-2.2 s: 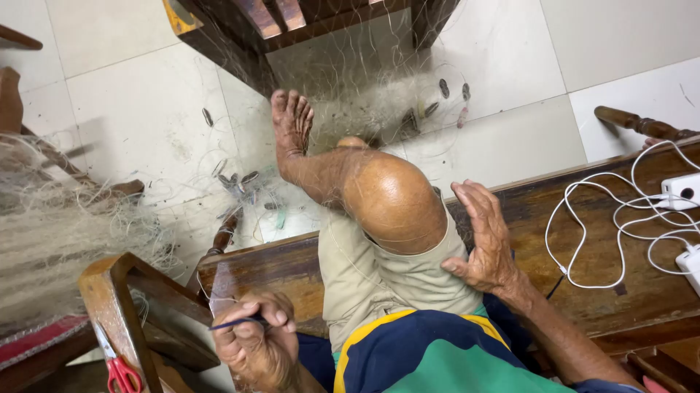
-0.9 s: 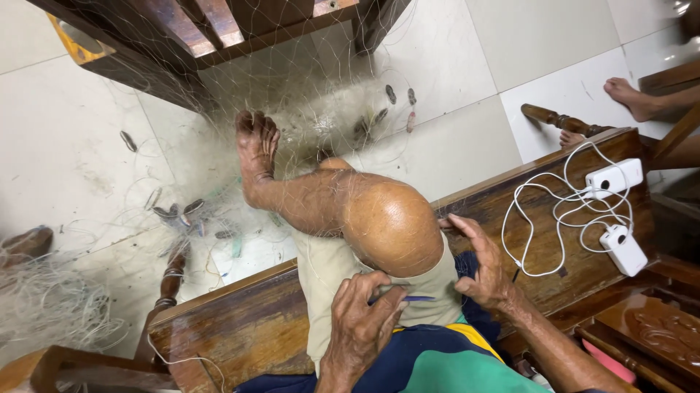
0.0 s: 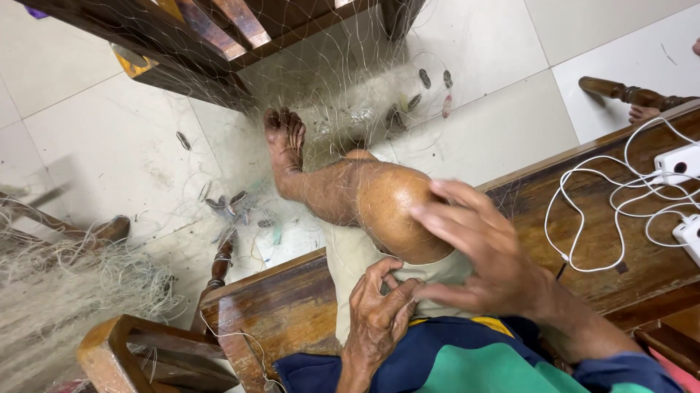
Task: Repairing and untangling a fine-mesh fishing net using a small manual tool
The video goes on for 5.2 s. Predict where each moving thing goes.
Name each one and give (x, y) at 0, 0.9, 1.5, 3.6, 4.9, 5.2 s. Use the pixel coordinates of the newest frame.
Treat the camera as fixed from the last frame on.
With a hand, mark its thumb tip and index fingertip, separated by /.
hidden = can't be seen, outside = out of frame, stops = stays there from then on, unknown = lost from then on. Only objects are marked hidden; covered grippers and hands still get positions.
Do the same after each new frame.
blue netting needle: hidden (381, 302) hidden hidden (269, 329) (301, 316)
left hand: (410, 289)/(415, 280) (380, 299)/(387, 288) (229, 387)/(253, 363) (244, 361)/(276, 368) (276, 334)/(278, 319) (317, 316)/(310, 302)
right hand: (411, 299)/(429, 219) (395, 266)/(426, 182) (391, 263)/(411, 187) (396, 259)/(411, 177) (387, 259)/(412, 173) (386, 259)/(411, 182)

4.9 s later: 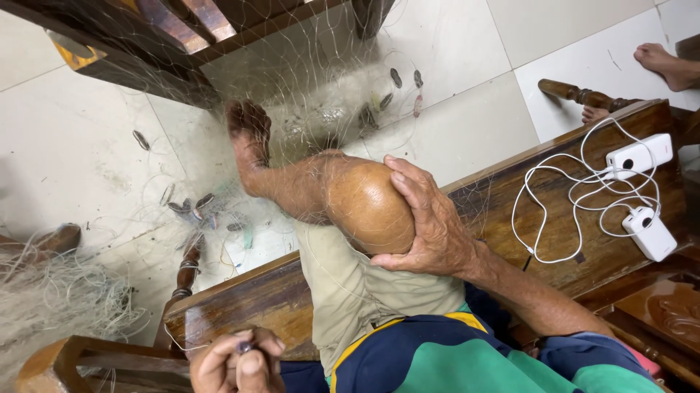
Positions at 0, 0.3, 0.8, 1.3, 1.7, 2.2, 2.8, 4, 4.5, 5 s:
blue netting needle: (245, 348) (279, 331) (379, 280) (378, 268) (380, 260) (377, 258) (368, 249) (351, 241) (351, 234) (350, 239)
fine-mesh fishing net: (312, 118) (313, 116) (306, 112) (321, 107) (316, 111) (311, 113) (309, 112) (324, 98) (336, 93) (329, 98)
left hand: (252, 353)/(254, 336) (297, 330)/(289, 315) (381, 291)/(379, 277) (379, 279)/(377, 275) (382, 270)/(382, 270) (382, 267)/(378, 267) (374, 265)/(361, 248) (350, 258)/(346, 259) (352, 247)/(348, 243) (350, 255)/(352, 255)
right hand: (368, 265)/(393, 176) (367, 264)/(393, 186) (365, 267)/(388, 188) (364, 262)/(382, 190) (367, 254)/(383, 191) (367, 242)/(381, 190) (364, 263)/(376, 193) (353, 256)/(377, 194) (355, 250)/(381, 191) (352, 267)/(378, 192)

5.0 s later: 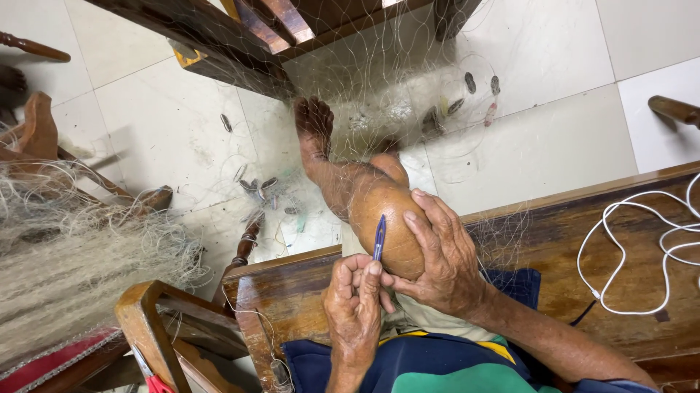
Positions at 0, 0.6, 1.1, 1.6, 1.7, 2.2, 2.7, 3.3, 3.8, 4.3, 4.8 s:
blue netting needle: (377, 252) (377, 253) (379, 253) (381, 255) (380, 256) (378, 256) (378, 250) (384, 238) (386, 240) (380, 240) (420, 190)
fine-mesh fishing net: (377, 118) (373, 118) (381, 115) (371, 119) (368, 120) (358, 124) (369, 119) (363, 122) (354, 128) (339, 135) (334, 135)
left hand: (374, 268)/(377, 268) (373, 268)/(376, 267) (375, 269)/(378, 272) (377, 270)/(382, 270) (378, 271)/(382, 273) (374, 272)/(379, 270) (374, 266)/(377, 266) (381, 255)/(377, 251) (380, 254)/(379, 250) (379, 255)/(377, 250) (395, 264)/(379, 256)
right hand: (375, 278)/(408, 214) (376, 278)/(408, 214) (377, 278)/(413, 210) (382, 285)/(413, 210) (378, 282)/(411, 211) (375, 285)/(408, 211) (375, 282)/(410, 212) (399, 282)/(413, 215) (520, 211)/(532, 183) (388, 218)/(384, 217) (455, 163)/(452, 162)

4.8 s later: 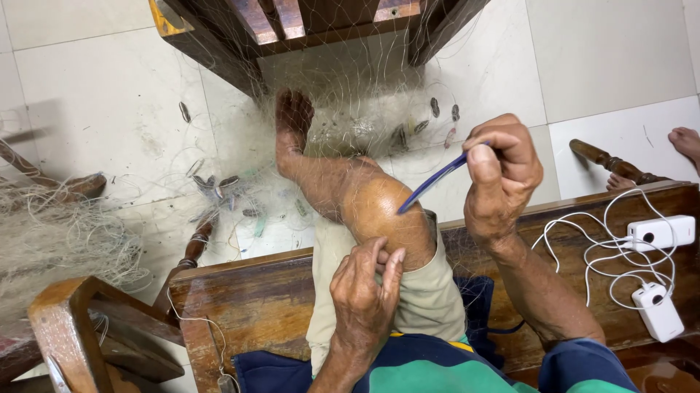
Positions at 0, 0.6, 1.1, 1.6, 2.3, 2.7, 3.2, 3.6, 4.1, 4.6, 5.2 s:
blue netting needle: (440, 175) (442, 204) (435, 213) (409, 284) (358, 254) (362, 240) (348, 229) (320, 234) (280, 234) (344, 237) (339, 225)
fine-mesh fishing net: (350, 118) (347, 123) (354, 125) (364, 127) (357, 128) (364, 122) (372, 116) (366, 116) (353, 118) stops
left hand: (400, 251)/(386, 241) (378, 249)/(372, 241) (359, 274)/(365, 253) (354, 294)/(365, 256) (366, 264)/(368, 255) (367, 248)/(369, 245) (357, 237)/(361, 231) (330, 241)/(325, 216) (291, 235)/(291, 224) (339, 235)/(342, 227) (329, 226)/(337, 217)
right hand: (479, 149)/(471, 150) (486, 240)/(494, 228) (487, 235)/(492, 224) (440, 283)/(437, 282) (393, 257)/(404, 210) (393, 262)/(405, 196) (387, 263)/(404, 191) (386, 259)/(389, 211) (386, 260)/(387, 207) stops

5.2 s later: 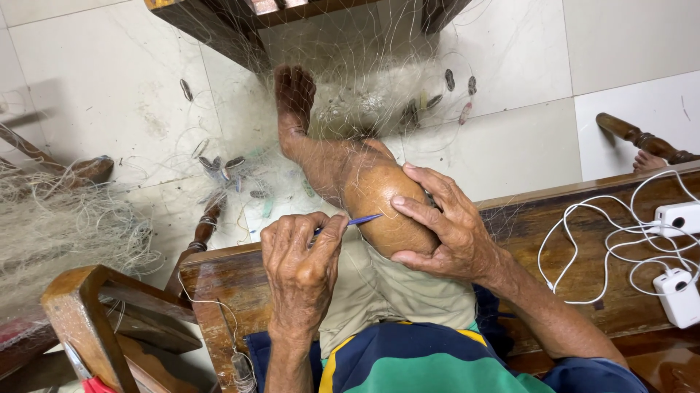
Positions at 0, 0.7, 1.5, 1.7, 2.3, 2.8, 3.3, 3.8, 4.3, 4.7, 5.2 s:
blue netting needle: (346, 223) (356, 220) (369, 218) (372, 220) (377, 225) (384, 222) (411, 229) (485, 217) (529, 209) (507, 223) (510, 236)
fine-mesh fishing net: (359, 100) (368, 97) (369, 93) (366, 93) (350, 100) (351, 98) (341, 100) (342, 102) (342, 103) (338, 106) (339, 109)
left hand: (335, 224)/(343, 214) (343, 226)/(353, 212) (366, 220)/(367, 213) (370, 223)/(367, 213) (370, 227)/(369, 217) (374, 226)/(372, 217) (394, 233)/(373, 212) (399, 231)/(372, 207) (402, 237)/(371, 211) (361, 214)/(353, 194) (379, 208)/(372, 199)
right hand: (392, 257)/(396, 202) (392, 256)/(396, 201) (406, 270)/(421, 192) (448, 254)/(454, 195) (411, 225)/(406, 198) (410, 233)/(415, 203) (432, 231)/(430, 220) (536, 218)/(533, 210) (574, 200)/(567, 183) (530, 219)/(514, 205) (522, 239)/(493, 230)

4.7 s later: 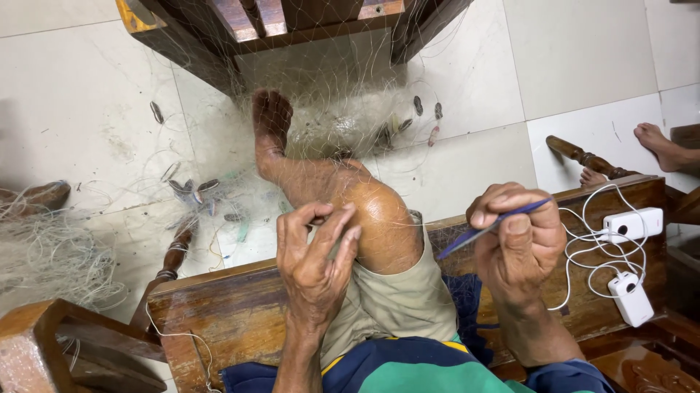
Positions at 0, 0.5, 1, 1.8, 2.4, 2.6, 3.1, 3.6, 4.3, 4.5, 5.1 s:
blue netting needle: (492, 224) (495, 237) (472, 227) (464, 214) (466, 214) (465, 216) (464, 224) (471, 238) (468, 256) (472, 260) (483, 273)
fine-mesh fishing net: (332, 121) (332, 125) (337, 126) (332, 125) (342, 119) (347, 118) (349, 120) (354, 121) stops
left hand: (355, 223)/(349, 203) (372, 218)/(365, 208) (366, 216)/(364, 214) (373, 213)/(366, 194) (372, 204)/(372, 204) (367, 212)/(369, 211) (362, 218)/(361, 218) (372, 220)/(370, 222) (381, 220)/(378, 221) (382, 222)/(379, 223) (387, 225)/(384, 224)
right hand: (513, 218)/(497, 207) (506, 239)/(479, 232) (474, 230)/(447, 218) (466, 218)/(443, 209) (469, 214)/(445, 207) (469, 216)/(448, 209) (445, 231)/(443, 213) (451, 235)/(445, 229) (445, 251)/(444, 252) (447, 258)/(448, 259) (456, 268)/(457, 272)

